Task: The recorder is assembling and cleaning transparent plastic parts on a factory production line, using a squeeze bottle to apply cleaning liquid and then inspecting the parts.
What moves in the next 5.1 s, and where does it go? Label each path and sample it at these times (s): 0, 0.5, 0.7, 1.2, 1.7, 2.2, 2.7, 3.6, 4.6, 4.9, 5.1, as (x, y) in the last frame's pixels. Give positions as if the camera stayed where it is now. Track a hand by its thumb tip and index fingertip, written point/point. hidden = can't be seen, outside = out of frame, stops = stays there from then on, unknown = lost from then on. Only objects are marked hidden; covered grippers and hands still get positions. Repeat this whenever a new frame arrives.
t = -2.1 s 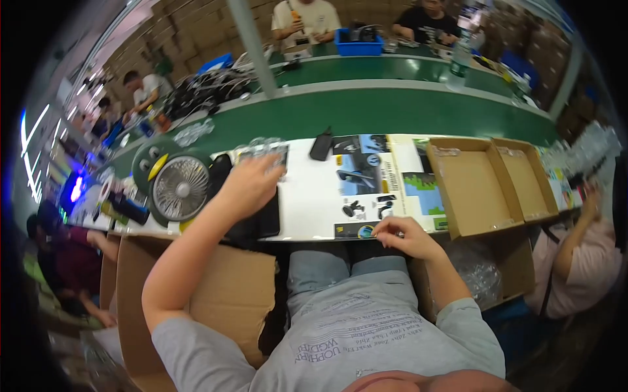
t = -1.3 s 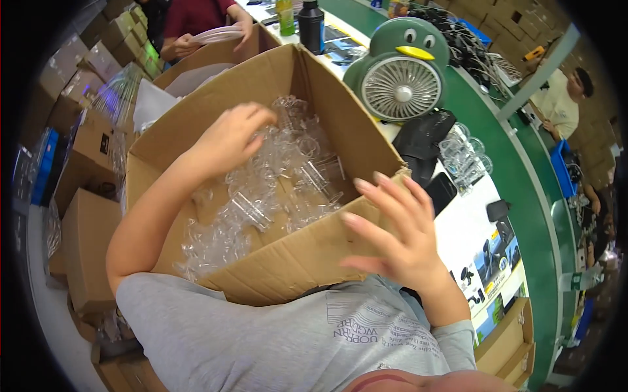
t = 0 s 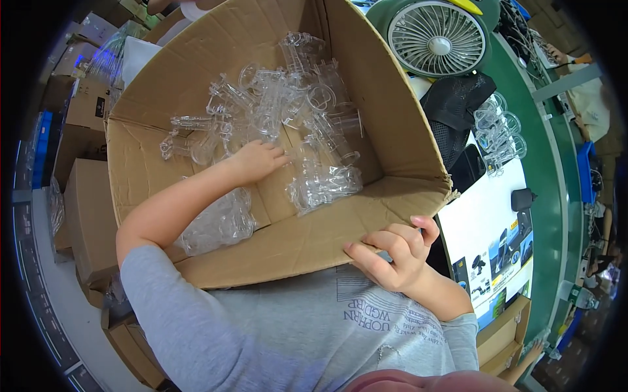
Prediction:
large open cardboard box: (270, 152) (274, 156) (277, 156) (277, 146) (266, 125) (251, 116) stops
clear plastic bag: hidden (240, 159) (296, 190) (312, 183) (315, 116) (416, 141) (445, 274) (450, 239) (441, 229) stops
clear plastic bag: hidden hidden hidden hidden hidden hidden hidden hidden (193, 77) (177, 161) hidden
left hand: (272, 166)/(283, 159) (260, 146)/(258, 141) (332, 179)/(324, 175) (339, 186)/(340, 180) (328, 80)/(321, 76) (415, 94)/(390, 89) (459, 280)/(456, 270) (215, 194)/(215, 182) (159, 56)/(170, 51) (170, 122)/(162, 109) (193, 122)/(182, 104)
right hand: (357, 250)/(351, 246) (360, 253)/(349, 247) (357, 257)/(346, 251) (364, 253)/(352, 252) (344, 242)/(346, 225) (370, 252)/(430, 227) (429, 250)/(464, 216) (452, 233)/(460, 226) (443, 229)/(451, 220) stops

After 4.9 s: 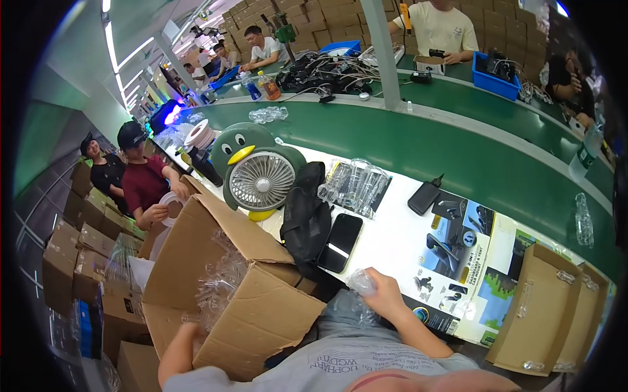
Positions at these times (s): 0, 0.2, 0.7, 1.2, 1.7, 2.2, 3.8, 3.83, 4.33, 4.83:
clear plastic bag: (360, 288) (363, 288) (360, 291) (362, 290) (358, 294) (358, 294) (289, 303) (295, 307) (462, 347) (542, 346)
clear plastic bag: (196, 328) hidden hidden hidden hidden (213, 287) (229, 251) (231, 252) (387, 299) (505, 311)
clear plastic legs piece with round rim: hidden hidden hidden hidden hidden hidden (223, 245) (226, 246) (383, 280) (459, 261)
left hand: (181, 304)/(172, 297) (194, 300)/(182, 291) (219, 296)/(210, 282) (233, 301)/(228, 286) (235, 302)/(234, 288) (217, 269)/(210, 274) (199, 257)/(217, 257) (200, 258)/(219, 257) (334, 271)/(338, 282) (453, 246)/(445, 257)
right hand: (363, 289)/(363, 277) (364, 289)/(363, 277) (361, 291)/(361, 280) (362, 289)/(363, 277) (357, 293)/(358, 283) (360, 292)/(360, 281) (289, 290)/(288, 281) (294, 293)/(294, 284) (444, 306)/(452, 313) (537, 319)/(551, 315)

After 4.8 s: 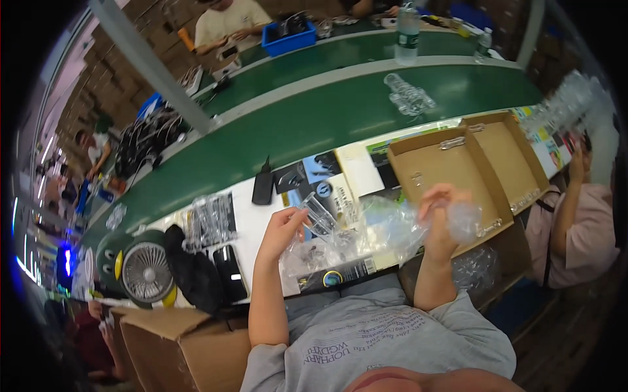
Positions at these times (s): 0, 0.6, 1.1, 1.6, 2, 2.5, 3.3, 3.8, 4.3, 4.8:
clear plastic bag: (461, 221) (325, 269) (446, 285) hidden hidden hidden hidden hidden hidden hidden
clear plastic bag: (388, 227) (324, 299) (440, 296) hidden hidden hidden hidden hidden hidden hidden
clear plastic legs piece with round rim: (322, 218) (305, 247) (305, 247) (305, 247) (304, 244) (279, 257) (173, 215) (173, 185) (225, 155) (215, 150)
black squeeze bottle: (263, 187) (263, 187) (263, 187) (263, 187) (263, 187) (263, 187) (269, 189) (293, 106) (350, 97) (326, 118)
left hand: (305, 212)/(308, 224) (297, 228)/(311, 220) (231, 197)/(234, 184) (231, 176)/(235, 172) (310, 240)/(310, 210) (289, 251)/(289, 228) (171, 196)/(175, 155) (182, 180)/(192, 148) (260, 160)/(251, 139) (266, 159)/(246, 137)
right hand: (431, 206)/(442, 193) (324, 279)/(325, 236) (448, 283)/(451, 273) (442, 245)/(451, 228) (429, 310)/(418, 302) (304, 193)/(286, 184) (266, 187)/(264, 184) (279, 118)/(290, 91) (346, 89)/(342, 80) (321, 115)/(329, 94)

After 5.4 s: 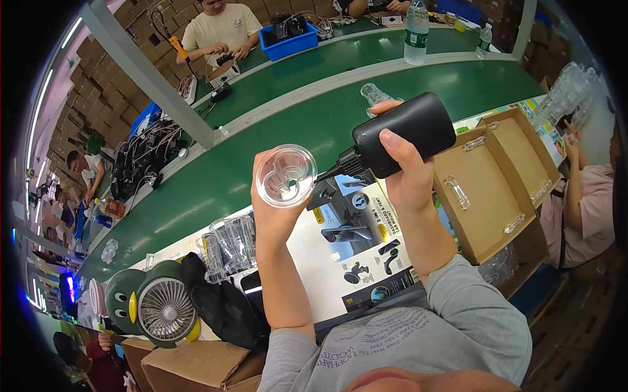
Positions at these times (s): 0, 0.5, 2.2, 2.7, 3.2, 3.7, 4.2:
clear plastic legs piece with round rim: (286, 177) (287, 179) (290, 182) (291, 182) (289, 193) (279, 182) (274, 175)
black squeeze bottle: (401, 136) (402, 135) hidden (419, 130) (417, 130) (416, 123) (411, 131)
left hand: (312, 183)/(289, 153) (315, 181)/(289, 154) (311, 197)/(269, 163) (296, 201)/(270, 158) (275, 206)/(263, 162) (254, 176)/(275, 150) (303, 189)/(261, 149)

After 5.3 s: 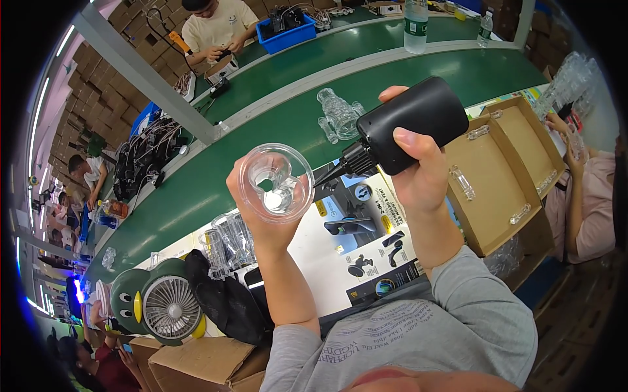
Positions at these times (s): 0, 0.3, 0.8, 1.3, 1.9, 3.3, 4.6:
clear plastic legs piece with round rim: (277, 183) (279, 186) (284, 184) (283, 181) (280, 177) (225, 181) (293, 184)
black squeeze bottle: (410, 126) (415, 123) (423, 124) (425, 123) (417, 125) (339, 141) (292, 219)
clear plastic figure body with arms: (339, 115) (339, 115) (339, 115) (339, 115) (339, 115) (339, 115) (291, 138)
left hand: (306, 179)/(255, 153) (307, 179)/(260, 153) (308, 181)/(275, 148) (306, 189)/(265, 158) (281, 192)/(252, 159) (211, 186)/(203, 158) (283, 152)/(256, 150)
right hand: (403, 135)/(392, 94) (407, 133)/(396, 91) (412, 134)/(411, 87) (412, 134)/(410, 88) (407, 138)/(402, 92) (317, 161)/(312, 120) (285, 176)/(277, 170)

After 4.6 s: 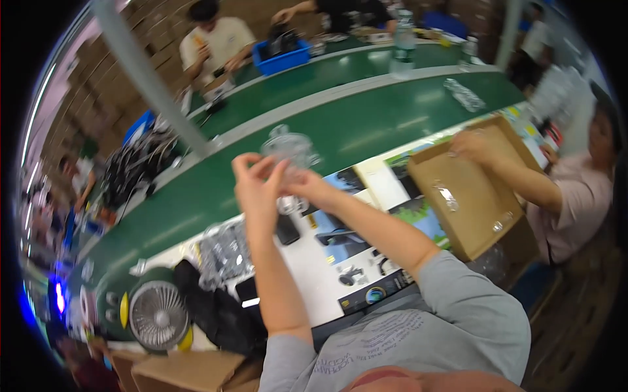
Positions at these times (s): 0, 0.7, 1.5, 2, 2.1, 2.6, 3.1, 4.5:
clear plastic legs piece with round rim: (289, 194) (306, 175) (333, 145) (305, 189) (297, 200) (354, 136) (335, 146) (309, 190)
clear plastic figure body with arms: (290, 150) (286, 144) (254, 131) (232, 170) (227, 178) (175, 236) (166, 254) (204, 221)
left hand: (283, 162)/(257, 159) (247, 157)/(234, 145) (213, 163)/(221, 151) (201, 173)/(209, 159) (199, 176)/(205, 162) (152, 230)/(151, 219) (152, 239)/(144, 212) (148, 222)/(150, 193)
right hand: (282, 187)/(274, 182) (292, 136)/(288, 139) (309, 166)/(302, 140) (296, 203)/(278, 179) (298, 210)/(276, 188) (336, 171)/(316, 139) (332, 173)/(321, 128) (317, 225)/(306, 171)

